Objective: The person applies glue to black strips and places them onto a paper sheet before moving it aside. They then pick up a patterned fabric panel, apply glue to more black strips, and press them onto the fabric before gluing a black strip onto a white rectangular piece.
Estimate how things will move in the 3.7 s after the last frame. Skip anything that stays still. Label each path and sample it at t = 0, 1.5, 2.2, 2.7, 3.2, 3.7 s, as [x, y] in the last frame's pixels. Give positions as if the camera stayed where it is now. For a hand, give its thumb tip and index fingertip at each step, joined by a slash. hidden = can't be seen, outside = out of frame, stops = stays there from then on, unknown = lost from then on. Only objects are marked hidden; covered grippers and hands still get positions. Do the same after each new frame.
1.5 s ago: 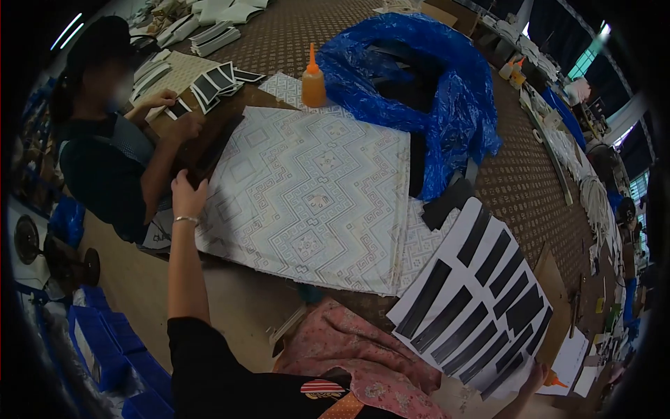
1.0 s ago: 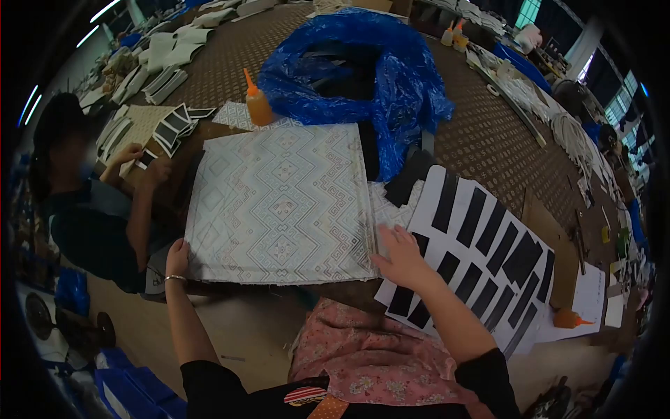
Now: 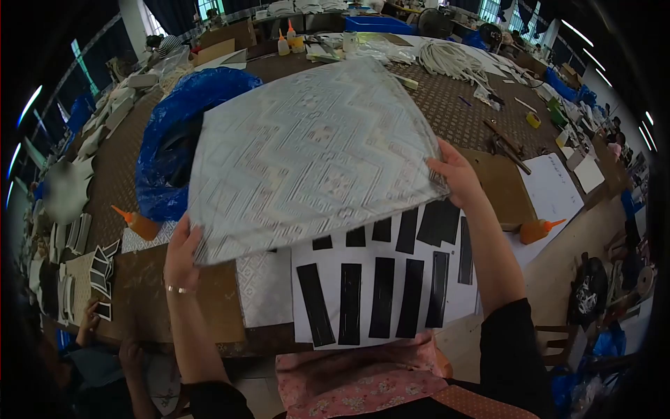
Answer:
patterned fabric panel: [314, 157] [371, 118] stops
white paper sheet with black strips: [382, 262] [383, 262] [207, 301] [190, 298] [182, 298] [182, 298]
left hand: [197, 227]/[198, 207] [284, 292]/[281, 279] [140, 342]/[136, 334] [128, 340]/[126, 335] [163, 364]/[157, 356] [267, 374]/[270, 362]
right hand: [426, 163]/[422, 139] [508, 242]/[508, 231] [317, 264]/[312, 248] [248, 283]/[248, 272] [320, 178]/[326, 174] [332, 152]/[340, 148]

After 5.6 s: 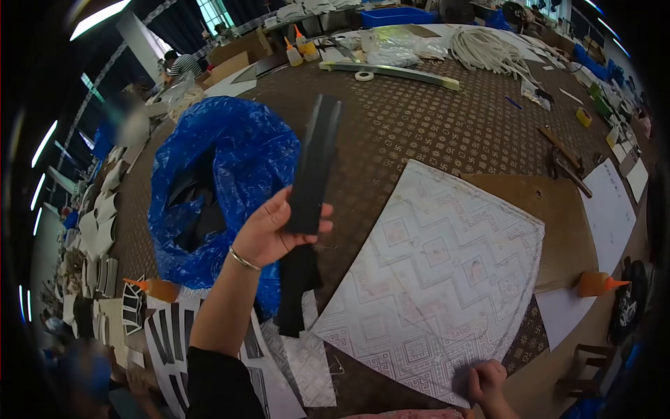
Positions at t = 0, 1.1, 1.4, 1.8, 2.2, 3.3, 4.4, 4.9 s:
patterned fabric panel: [440, 278] [440, 278] [440, 278] [440, 278] [435, 283] [404, 346] [393, 346] [393, 346]
glue bottle with orange nozzle: [596, 284] [596, 284] [596, 284] [596, 284] [596, 284] [596, 284] [585, 302] [546, 355]
stack of black strips: [297, 285] [297, 285] [297, 285] [297, 285] [297, 284] [319, 322] [369, 363] [339, 394]
black strip: [314, 166] [202, 414] [151, 369] [147, 368] [159, 392] stops
left hand: [282, 202]/[310, 185] outside/[226, 405] [158, 382]/[159, 373] [152, 370]/[146, 371] [273, 335]/[257, 308] [327, 335]/[331, 314] [369, 408]/[341, 381] outside/[340, 415]
right hand: [473, 372]/[477, 374] outside [394, 404]/[394, 402] [398, 401]/[400, 399] [423, 396]/[430, 373] outside [596, 298]/[586, 284] [557, 364]/[553, 329]

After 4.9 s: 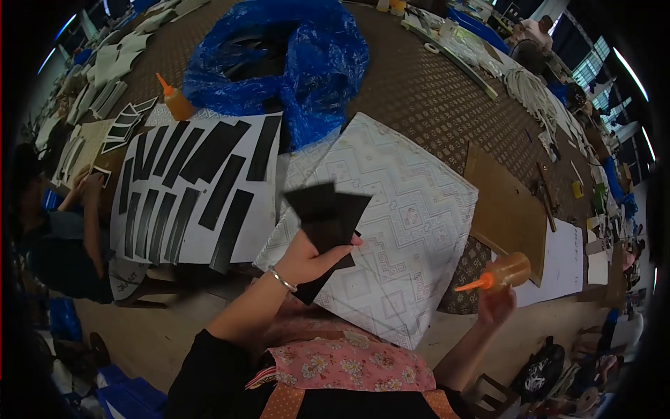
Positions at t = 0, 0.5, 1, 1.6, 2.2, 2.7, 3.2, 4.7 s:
glue bottle with orange nozzle: [505, 272] [496, 277] [472, 270] [484, 280] [479, 278] [459, 275] [447, 268] [410, 259]
stack of black strips: [329, 233] [338, 239] [333, 256] [339, 240] [363, 255] [363, 251] [369, 248] [369, 248]
left hand: [347, 252]/[350, 225] [347, 270]/[349, 256] [330, 276]/[323, 245] [359, 274]/[366, 247] [359, 272]/[364, 253] [338, 278]/[327, 242] [319, 268]/[321, 255] [316, 267]/[322, 260]
right hand: [512, 288]/[509, 262] [502, 295]/[501, 263] [480, 283]/[475, 256] [488, 299]/[491, 260] [489, 297]/[492, 260] [465, 293]/[469, 257] [457, 286]/[457, 256] [419, 267]/[414, 249]

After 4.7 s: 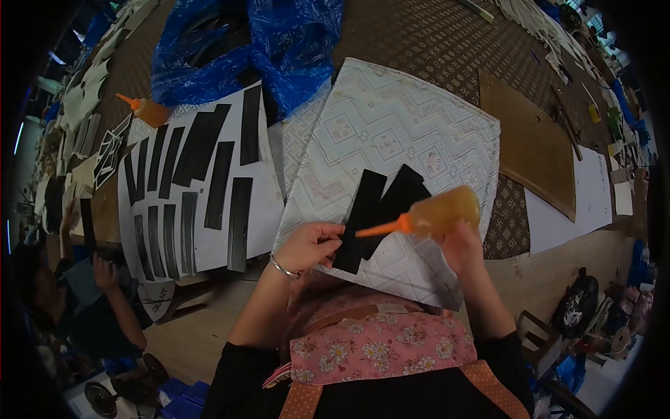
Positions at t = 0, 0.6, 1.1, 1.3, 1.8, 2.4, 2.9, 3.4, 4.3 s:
glue bottle with orange nozzle: [442, 214] [416, 236] [424, 255] [475, 209] [483, 207] [475, 210] [475, 197] [466, 186] [440, 200]
black strip: [359, 221] [360, 218] [359, 218] [360, 170] [354, 92] stops
left hand: [339, 243]/[344, 232] [339, 243]/[344, 232] [338, 240]/[345, 229] [342, 188]/[350, 177] [362, 125]/[357, 113] [357, 235]/[353, 223] [344, 229]/[347, 215] [342, 237]/[351, 217] [342, 236]/[351, 217]
right hand: [454, 225]/[445, 202] [438, 240]/[441, 214] [441, 259]/[437, 233] [493, 217]/[473, 199] [507, 215]/[482, 193] [494, 219]/[481, 201] [492, 208]/[484, 187] [477, 196]/[482, 180] [454, 207]/[458, 188]

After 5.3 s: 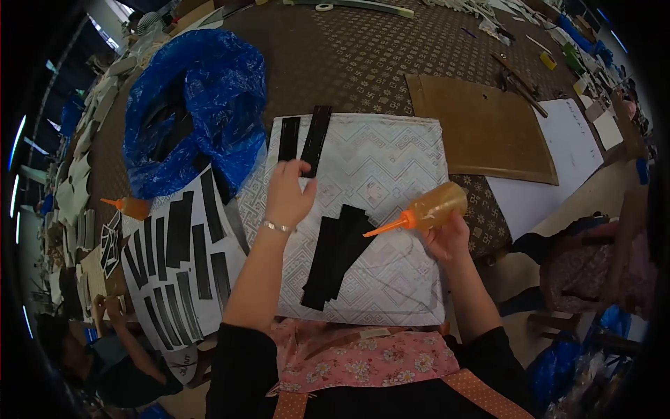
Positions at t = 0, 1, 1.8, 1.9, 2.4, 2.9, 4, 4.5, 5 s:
glue bottle with orange nozzle: [434, 207] [419, 220] [403, 212] [401, 205] [417, 239] [445, 212] [425, 220] [388, 195] [387, 242]
black strip: hidden [330, 268] [330, 261] [331, 260] [332, 256] [362, 141] stops
left hand: [315, 184]/[304, 169] [314, 288]/[320, 267] [315, 285]/[322, 267] [314, 284]/[320, 266] [319, 279]/[326, 260] [353, 152]/[350, 134] [323, 290]/[321, 274] [315, 289]/[323, 274] [311, 288]/[322, 272]
right hand: [458, 208]/[430, 197] [429, 228]/[439, 207] [415, 217]/[413, 199] [411, 211]/[416, 193] [432, 248]/[419, 223] [470, 213]/[442, 198] [442, 226]/[435, 206] [398, 198]/[410, 177] [402, 247]/[396, 221]

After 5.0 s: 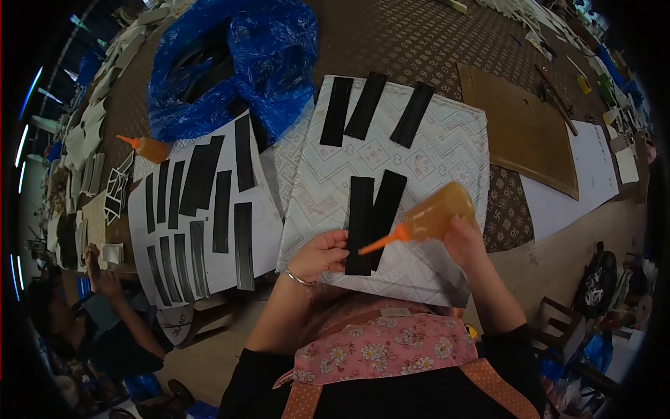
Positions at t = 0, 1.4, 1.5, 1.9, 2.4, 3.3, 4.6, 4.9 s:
glue bottle with orange nozzle: [437, 214] [497, 203] [497, 203] [494, 203] [515, 170] [532, 198] stops
black strip: [360, 225] [490, 141] [490, 141] [490, 141] [490, 141] [490, 141] [497, 147] [501, 140]
left hand: [349, 251]/[361, 236] [456, 169]/[447, 150] [419, 199]/[406, 174] [365, 249]/[350, 223] [360, 243]/[347, 222] [356, 243]/[346, 213] [347, 235]/[336, 206] [359, 242]/[344, 209]
right hand: [453, 219]/[445, 195] [525, 209]/[505, 189] [524, 206]/[504, 188] [518, 210]/[497, 191] [539, 173]/[517, 159] [545, 214]/[526, 193] [500, 176]/[519, 175] [502, 172]/[523, 170]

